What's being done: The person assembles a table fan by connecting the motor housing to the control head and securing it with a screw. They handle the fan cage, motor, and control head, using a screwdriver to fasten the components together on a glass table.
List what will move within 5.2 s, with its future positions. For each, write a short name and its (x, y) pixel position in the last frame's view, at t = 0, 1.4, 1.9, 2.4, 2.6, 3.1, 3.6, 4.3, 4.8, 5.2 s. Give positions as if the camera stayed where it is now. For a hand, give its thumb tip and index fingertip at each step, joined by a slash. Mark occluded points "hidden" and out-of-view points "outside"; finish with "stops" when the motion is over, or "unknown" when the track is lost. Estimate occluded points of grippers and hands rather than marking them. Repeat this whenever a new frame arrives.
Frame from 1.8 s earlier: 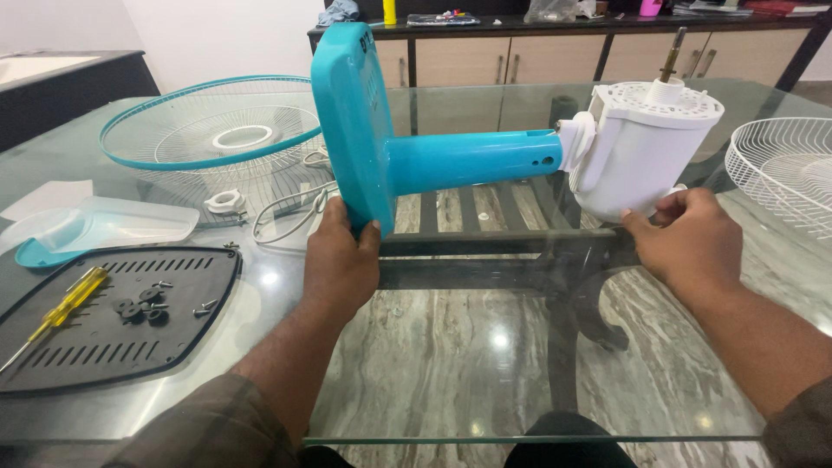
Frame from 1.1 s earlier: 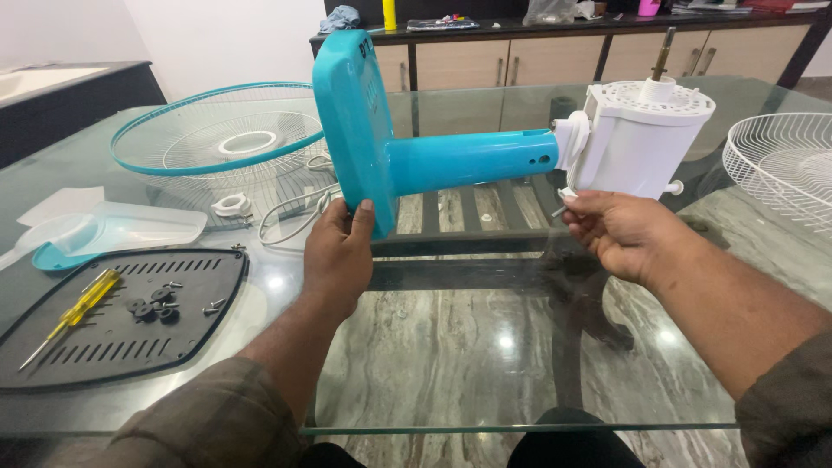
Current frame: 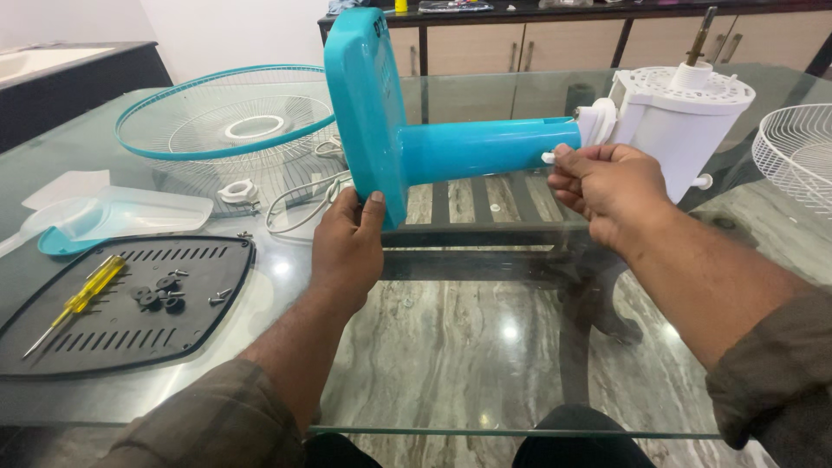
right hand: (561, 151)/(566, 159) (564, 151)/(535, 177) (555, 176)/(571, 173) (538, 173)/(550, 187) (544, 180)/(578, 152) (565, 152)/(553, 161) (546, 177)/(588, 147) (545, 164)/(587, 154) (560, 152)/(564, 155) (544, 169)/(590, 148)

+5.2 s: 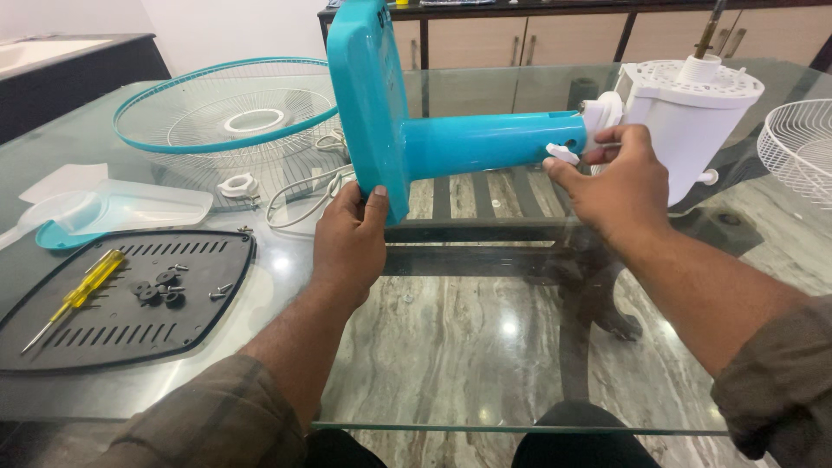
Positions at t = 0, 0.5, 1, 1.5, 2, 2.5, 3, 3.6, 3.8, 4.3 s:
right hand: (550, 163)/(597, 142) (563, 149)/(575, 151) (549, 149)/(596, 141) (580, 155)/(561, 155) (538, 191)/(553, 169) (516, 197)/(536, 155) (566, 217)/(558, 184) (519, 208)/(562, 136) (529, 158)/(557, 143) (544, 215)/(551, 166)

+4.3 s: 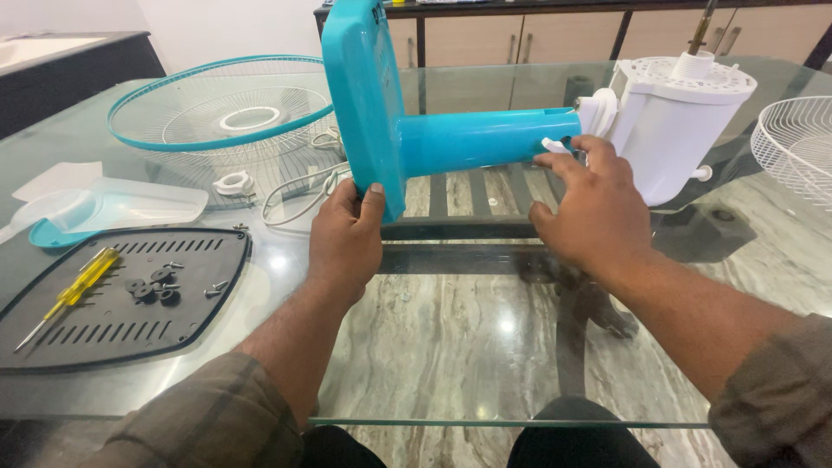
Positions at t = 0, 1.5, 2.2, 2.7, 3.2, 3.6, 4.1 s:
left hand: (378, 186)/(383, 198) (399, 161)/(384, 176) (402, 174)/(387, 184) stops
right hand: (539, 214)/(546, 165) (534, 171)/(585, 144) (571, 142)/(552, 173) (563, 139)/(565, 173) (536, 159)/(592, 157) (547, 140)/(575, 177) (566, 131)/(547, 175)

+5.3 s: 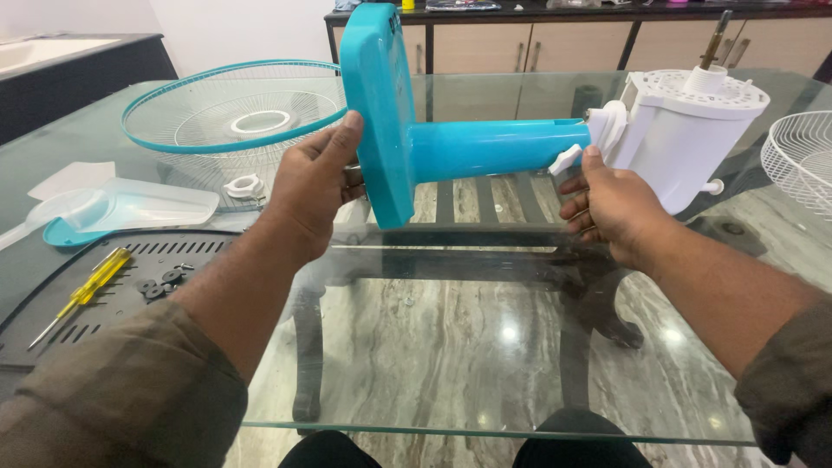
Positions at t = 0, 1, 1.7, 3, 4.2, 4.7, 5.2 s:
left hand: (353, 116)/(365, 129) (402, 122)/(375, 134) (401, 123)/(381, 127) (397, 131)/(379, 126) (395, 226)/(370, 202) (389, 217)/(383, 210) (393, 226)/(395, 221)
right hand: (592, 150)/(563, 194) (572, 141)/(555, 179) (542, 161)/(557, 192) (544, 206)/(575, 208) (654, 195)/(758, 125) (658, 195)/(715, 163) (603, 216)/(660, 148)

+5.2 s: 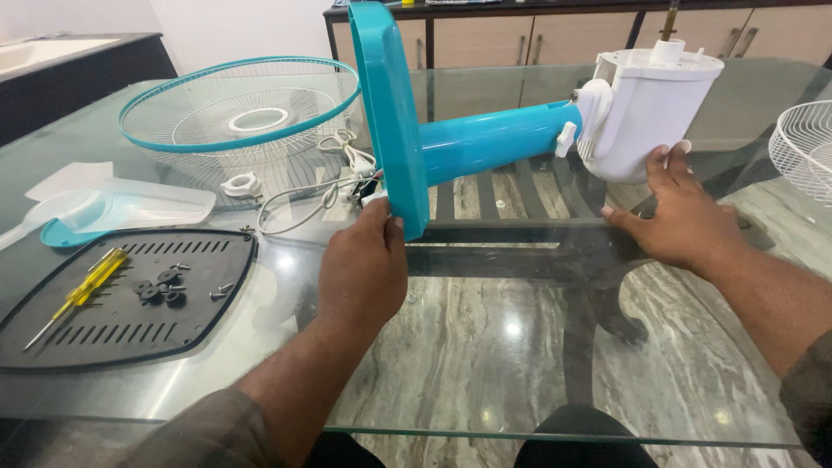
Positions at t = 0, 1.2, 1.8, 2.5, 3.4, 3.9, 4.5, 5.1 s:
teal fan stand with white motor housing: (491, 142) (498, 141) (520, 136) (526, 132) (525, 126) (521, 126) (527, 120) (525, 121)
white wing-head screw: (566, 139) (573, 144) (593, 136) (596, 137) hidden hidden hidden hidden
white power cord with plug: (325, 186) (325, 186) (325, 186) (325, 186) (325, 186) (325, 186) (325, 186) (392, 232)
white cylindrical capacitor: (374, 199) hidden hidden (419, 206) (474, 208) (477, 215) (496, 217) (496, 217)
switch unit with four white buttons: hidden hidden hidden (392, 195) (427, 203) (428, 221) (440, 230) (440, 230)
left hand: (395, 222)/(396, 216) (398, 184)/(417, 212) (431, 162)/(458, 210) (386, 111)/(369, 19) (451, 139)/(447, 103) (445, 155)/(425, 114) (411, 215)/(401, 162) (408, 254)/(409, 218)
right hand: (606, 211)/(665, 143) (407, 252)/(467, 154) (437, 239)/(489, 146) (449, 194)/(495, 115) (577, 186)/(546, 162) (579, 164)/(560, 142) (564, 184)/(564, 174) (560, 201)/(568, 189)

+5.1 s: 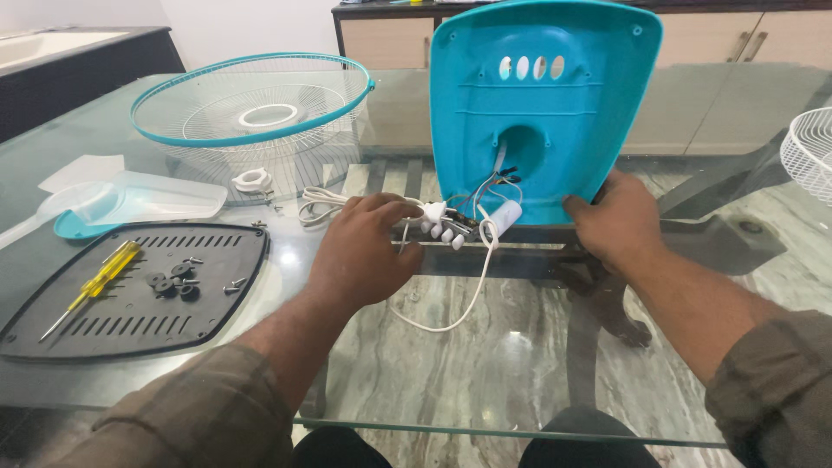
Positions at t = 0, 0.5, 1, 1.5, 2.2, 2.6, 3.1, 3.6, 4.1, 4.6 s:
white power cord with plug: (406, 227) (400, 227) (395, 220) (389, 217) (392, 218) (388, 220) (398, 226) (406, 231) (396, 227) (408, 239)
white cylindrical capacitor: (504, 216) (504, 216) (504, 217) (530, 229) (550, 222) (538, 226) (536, 217) hidden hidden hidden
switch unit with four white buttons: (447, 229) (447, 229) (447, 229) (447, 229) (447, 229) (447, 229) (447, 229) (447, 229) (469, 233) (501, 241)
left hand: (414, 251)/(416, 216) (418, 259)/(414, 212) (387, 238)/(391, 219) (378, 248)/(379, 219) (392, 240)/(389, 214) (426, 262)/(420, 204) (416, 237)/(409, 205) (408, 245)/(408, 214) (399, 239)/(388, 215) (413, 250)/(406, 228)
right hand: (566, 201)/(574, 188) (569, 198)/(598, 178) (506, 245)/(516, 206) (515, 246)/(532, 208) (539, 232)/(538, 207) (527, 237)/(529, 214) (530, 221)/(533, 207) (487, 279)/(484, 230) (510, 239)/(525, 220) (507, 240)/(535, 245)

